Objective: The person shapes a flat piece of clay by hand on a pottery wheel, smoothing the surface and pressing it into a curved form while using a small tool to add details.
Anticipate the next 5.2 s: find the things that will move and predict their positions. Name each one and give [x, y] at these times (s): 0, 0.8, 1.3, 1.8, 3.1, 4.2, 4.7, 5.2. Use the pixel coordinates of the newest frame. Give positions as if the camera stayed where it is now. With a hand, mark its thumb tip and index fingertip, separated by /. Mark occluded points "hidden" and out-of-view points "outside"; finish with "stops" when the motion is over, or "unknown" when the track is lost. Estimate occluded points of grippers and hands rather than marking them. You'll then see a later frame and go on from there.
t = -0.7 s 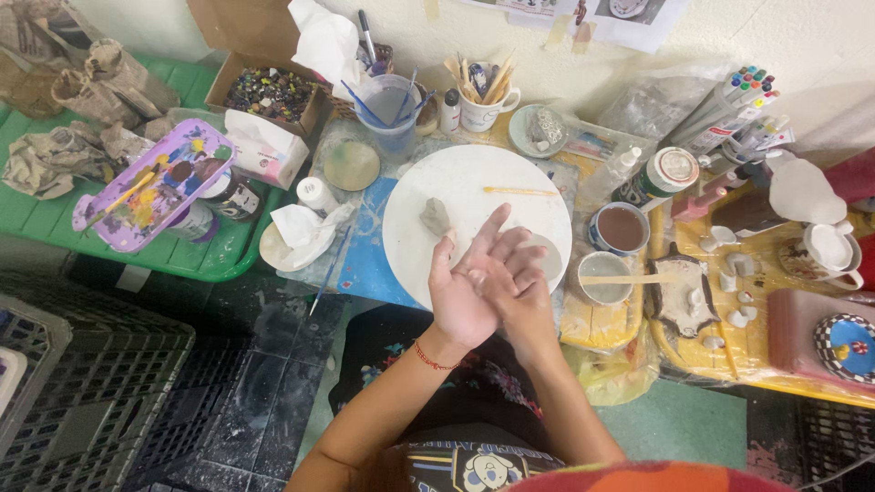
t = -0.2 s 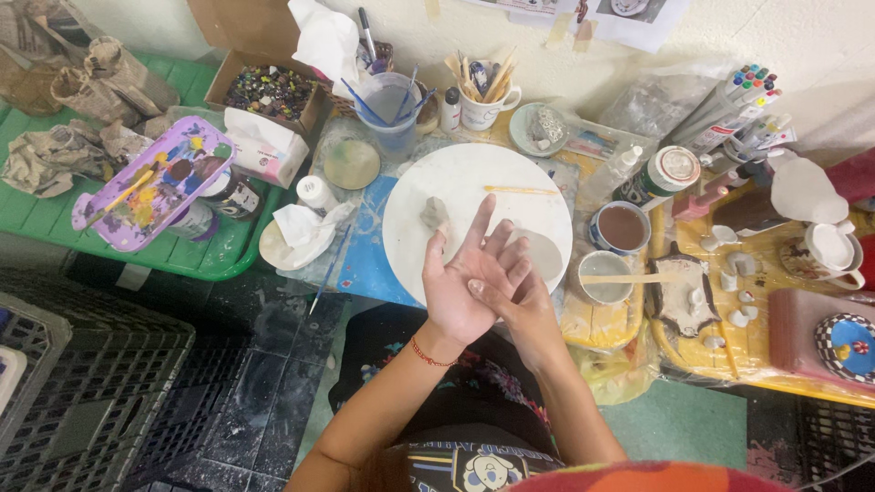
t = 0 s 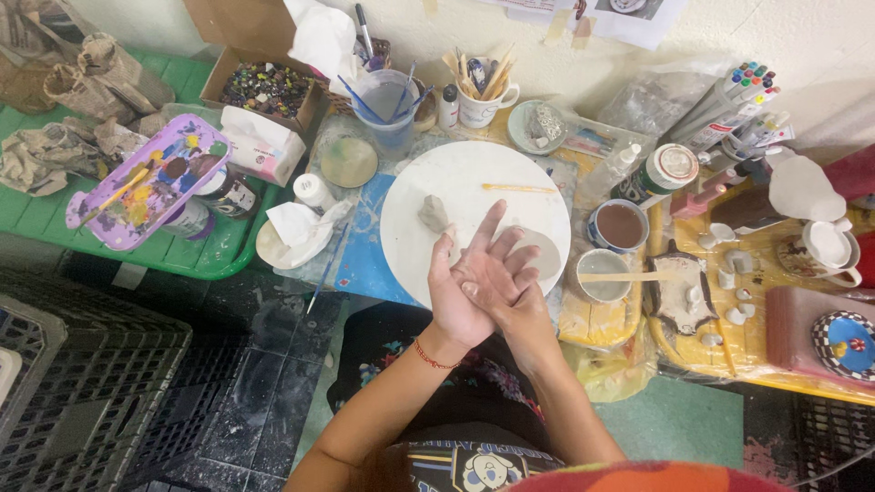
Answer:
flat round gray clay slab: [537, 257] [537, 257] [537, 257] [537, 257] [523, 247] [532, 272] [538, 277] [546, 280]
tiny gray clay bit: hidden [460, 292] [516, 215] stops
left hand: [448, 228]/[504, 203] [431, 227]/[480, 193] [427, 240]/[459, 207] [446, 262]/[469, 234] [446, 272]/[466, 246] [498, 304]/[506, 268] [509, 320]/[510, 287] [503, 315]/[517, 294]
right hand: [476, 288]/[489, 263] [472, 307]/[472, 285] [527, 227]/[524, 212] [504, 304]/[525, 244] [492, 275]/[531, 232] [567, 293]/[566, 280] [560, 303]/[573, 291] [566, 306]/[574, 292]

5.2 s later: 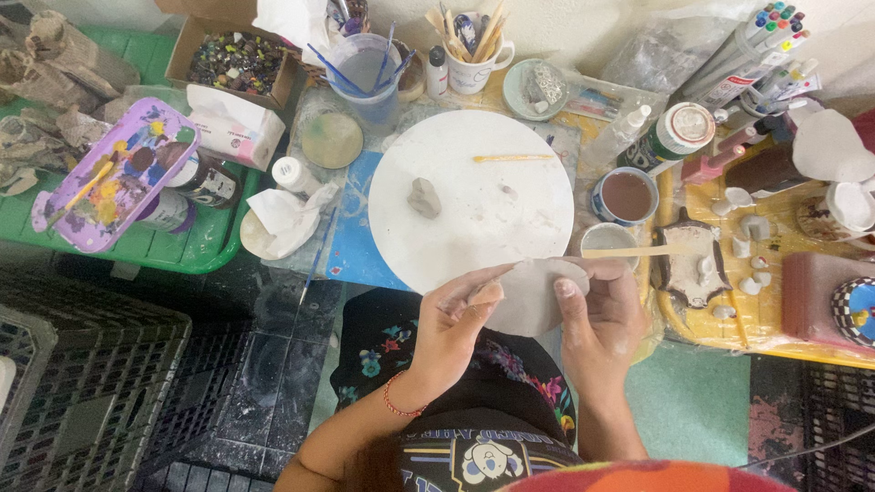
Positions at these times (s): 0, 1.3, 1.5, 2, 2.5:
flat round gray clay slab: [530, 295] [490, 271] [492, 281] [499, 278] [506, 282]
left hand: [496, 296]/[511, 271] [432, 230]/[514, 203] [430, 238]/[516, 205] [463, 254]/[520, 229] [504, 286]/[515, 257]
right hand: [564, 283]/[572, 268] [520, 317]/[540, 283] [546, 289]/[576, 241] [538, 268]/[545, 253] [545, 276]/[557, 266]

